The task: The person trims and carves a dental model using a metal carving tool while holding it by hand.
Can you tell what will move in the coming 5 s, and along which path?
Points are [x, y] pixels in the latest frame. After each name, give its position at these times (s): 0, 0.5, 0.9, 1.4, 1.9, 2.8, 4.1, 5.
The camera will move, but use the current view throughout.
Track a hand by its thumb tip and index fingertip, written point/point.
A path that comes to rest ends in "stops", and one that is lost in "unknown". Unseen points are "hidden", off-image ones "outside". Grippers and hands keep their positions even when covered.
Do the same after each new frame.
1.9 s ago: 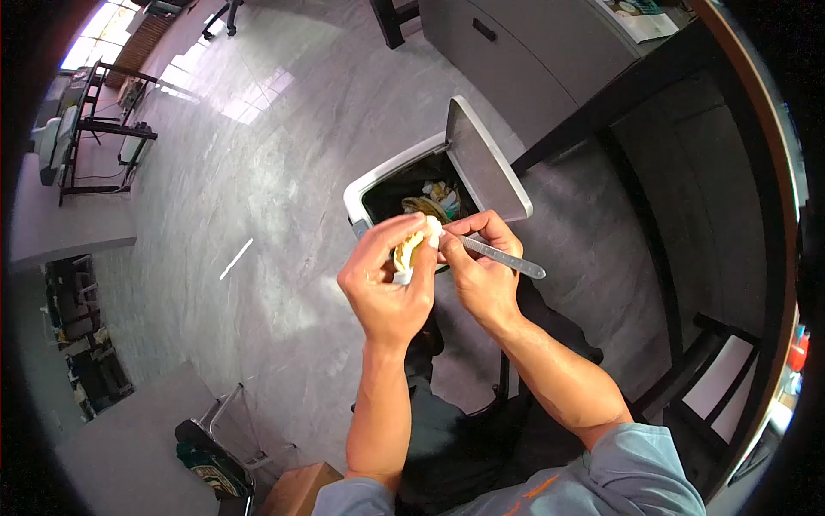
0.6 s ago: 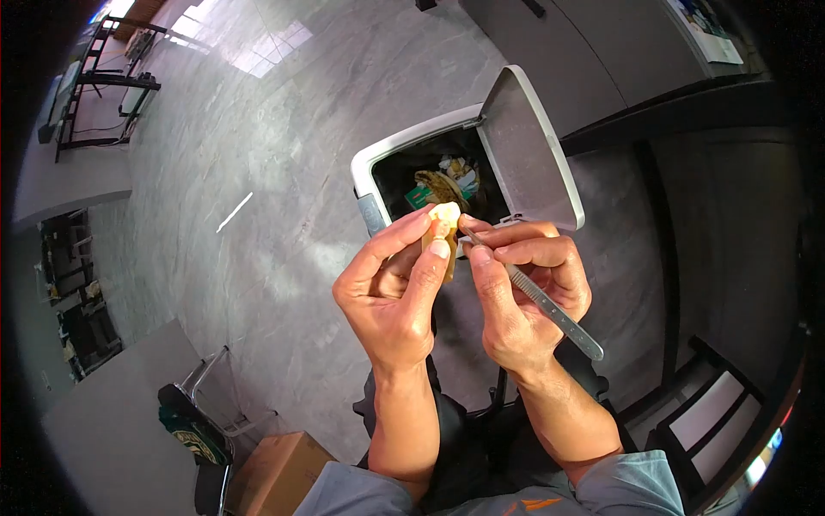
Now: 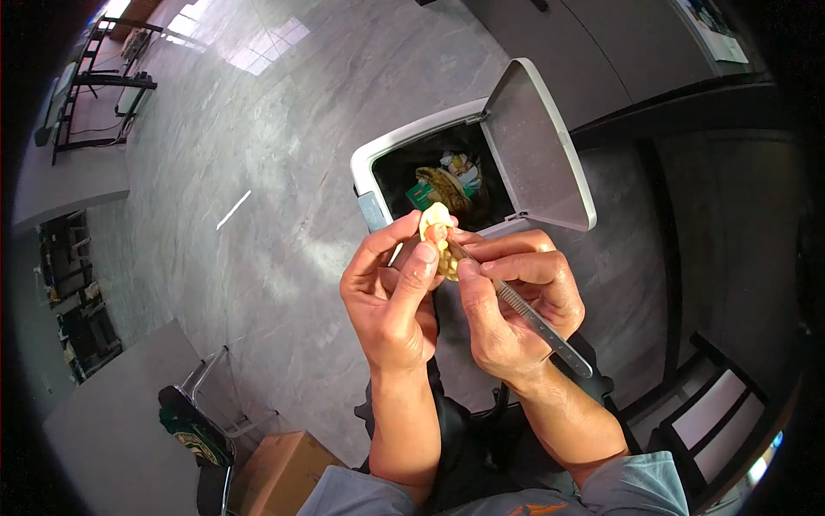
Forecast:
yellow dental model: [438, 236] [434, 243] [436, 245] [433, 247] [428, 246] stops
metal carving scalpel: [518, 304] [511, 313] [516, 319] [514, 320] [509, 320] stops
left hand: [432, 253]/[413, 212] [421, 257]/[415, 219] [420, 264]/[416, 226] [428, 267]/[412, 233] stops
right hand: [462, 266]/[485, 268] [454, 278]/[476, 279] [461, 281]/[480, 286] [458, 279]/[476, 284] [453, 279]/[471, 284] stops

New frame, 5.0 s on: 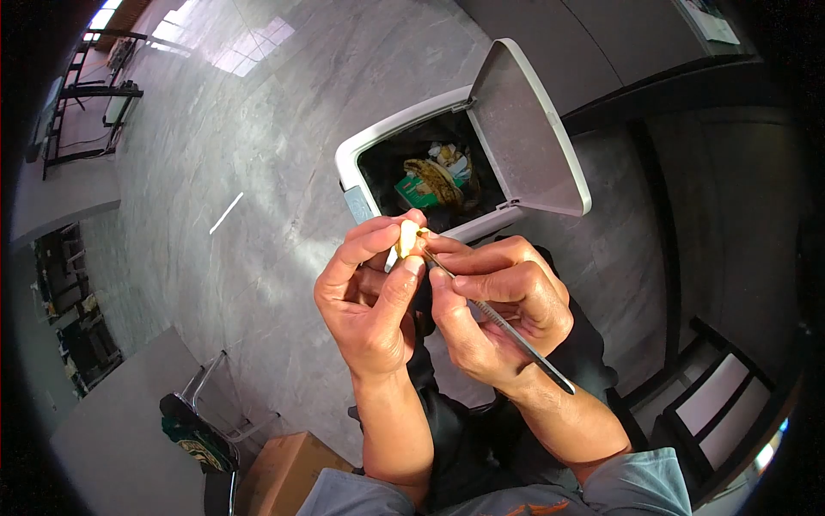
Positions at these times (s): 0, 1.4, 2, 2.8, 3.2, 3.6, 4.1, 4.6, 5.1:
yellow dental model: [409, 240] [413, 259] [395, 246] [381, 259] stops
metal carving scalpel: [499, 319] [508, 295] [495, 303] [499, 302] [503, 301] stops
left hand: [415, 266]/[394, 230] [397, 252]/[396, 211] [413, 259]/[390, 216] [409, 261]/[382, 225] [408, 259]/[385, 229] stops
right hand: [435, 276]/[457, 281] [451, 261]/[469, 267] [440, 272]/[449, 275] [438, 284]/[457, 284] [438, 284]/[455, 282] stops

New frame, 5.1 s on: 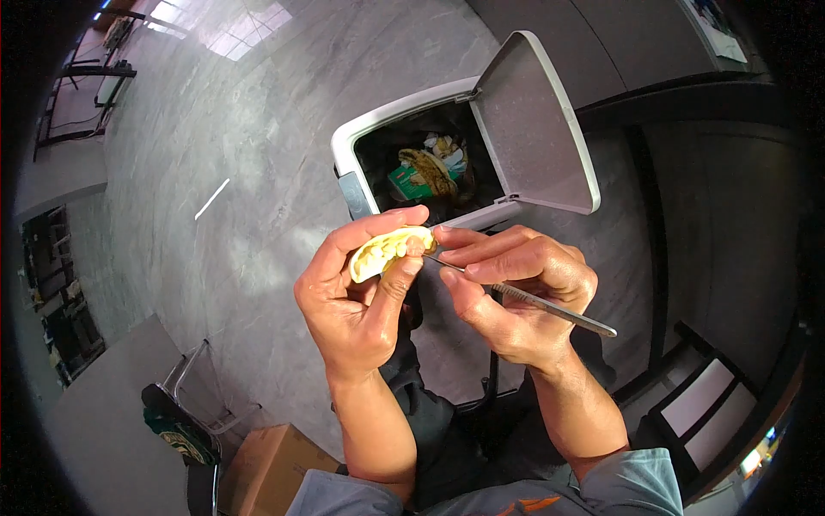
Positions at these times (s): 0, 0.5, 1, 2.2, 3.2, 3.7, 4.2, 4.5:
yellow dental model: [389, 248] [389, 248] hidden [392, 241] [392, 239] [392, 237] [389, 230] [387, 228]
metal carving scalpel: [520, 293] [517, 292] [518, 290] [522, 283] [522, 276] [519, 280] [516, 287] [515, 289]
right hand: [449, 276]/[465, 270] [449, 276]/[465, 270] [447, 271]/[464, 267] [453, 264]/[471, 264] [456, 255]/[473, 254] [449, 255]/[466, 252] [447, 258]/[462, 253] [445, 262]/[459, 259]

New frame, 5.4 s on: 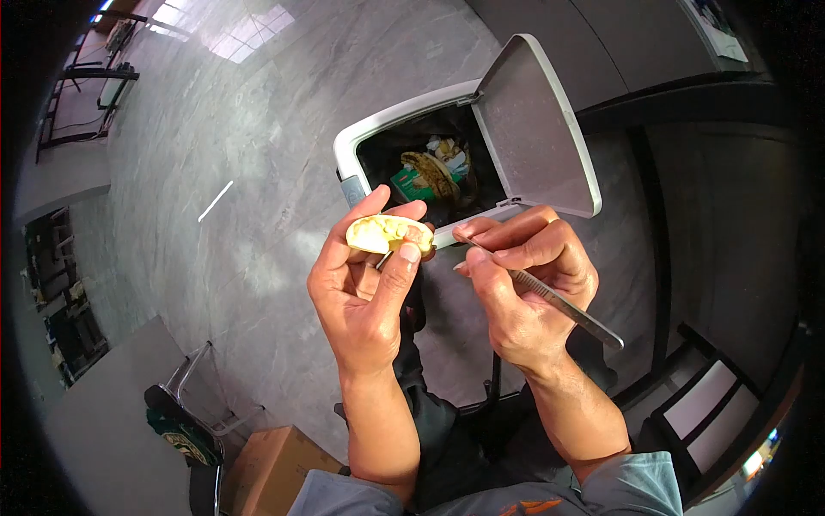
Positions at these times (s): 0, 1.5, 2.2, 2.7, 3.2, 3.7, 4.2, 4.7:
metal carving scalpel: [539, 289] [511, 297] [507, 301] [511, 298] [511, 296] [493, 307] [510, 285] [511, 291]
right hand: [471, 254]/[496, 266] [444, 266]/[455, 261] [443, 270]/[453, 262] [444, 269]/[460, 264] [443, 268]/[462, 265] [420, 297]/[442, 284] [444, 262]/[460, 256] [441, 264]/[453, 260]

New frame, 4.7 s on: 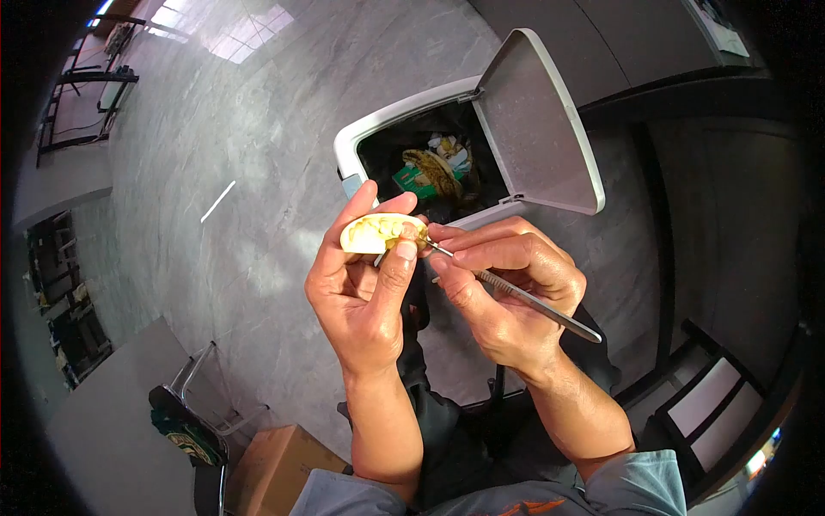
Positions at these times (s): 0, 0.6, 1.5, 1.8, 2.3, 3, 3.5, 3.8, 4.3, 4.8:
metal carving scalpel: [513, 290] [508, 291] [506, 294] [505, 295] [505, 293] [504, 294] [503, 293] [506, 292] [531, 252] [535, 252]
left hand: [404, 243]/[366, 185] [406, 243]/[367, 186] [408, 246]/[367, 188] [407, 245]/[368, 190] [403, 242]/[367, 188] [403, 244]/[365, 188] [404, 245]/[371, 194] [402, 244]/[370, 193] [400, 244]/[385, 209] [409, 235]/[401, 209]
right hand: [442, 263]/[454, 260] [439, 263]/[450, 259] [441, 262]/[452, 260] [440, 265]/[451, 263] [441, 260]/[452, 257] [436, 263]/[447, 260] [439, 260]/[450, 257] [440, 256]/[453, 252] [466, 223]/[476, 224] [476, 219]/[478, 217]

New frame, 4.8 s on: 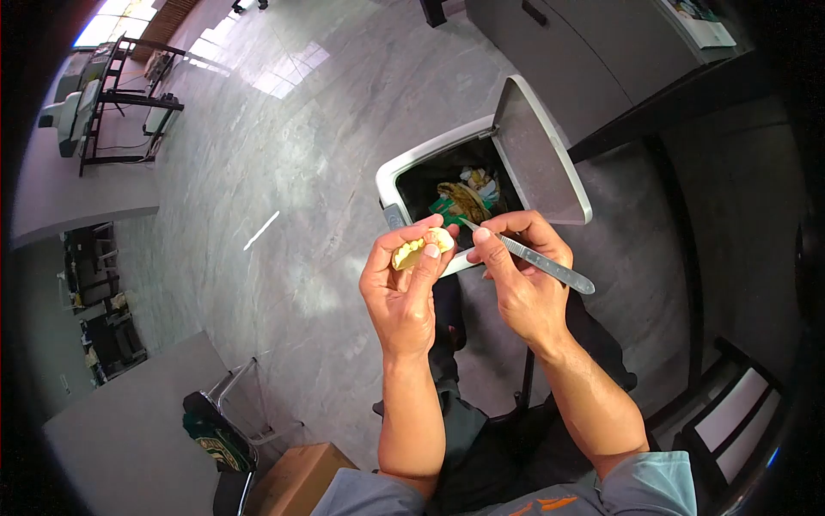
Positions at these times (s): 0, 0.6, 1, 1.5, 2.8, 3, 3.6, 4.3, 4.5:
yellow dental model: [421, 248] [406, 248] [408, 246] [421, 251] [424, 261] [423, 261] [409, 257] [434, 245] [438, 246]
metal carving scalpel: [528, 255] [512, 237] [499, 245] [516, 249] [504, 247] [502, 247] [508, 244] [504, 256] [503, 258]
left hand: [432, 245]/[426, 227] [416, 239]/[414, 225] [423, 237]/[415, 226] [439, 244]/[434, 230] [448, 250]/[441, 239] [447, 249]/[440, 239] [425, 245]/[421, 231] [421, 240]/[428, 226] [427, 242]/[433, 227]
right hand: [480, 231]/[484, 230] [491, 211]/[475, 218] [453, 233]/[455, 227] [475, 220]/[459, 227] [457, 241]/[456, 247] [457, 240]/[457, 246] [461, 239]/[460, 236] [453, 251]/[460, 233] [455, 254]/[460, 235]

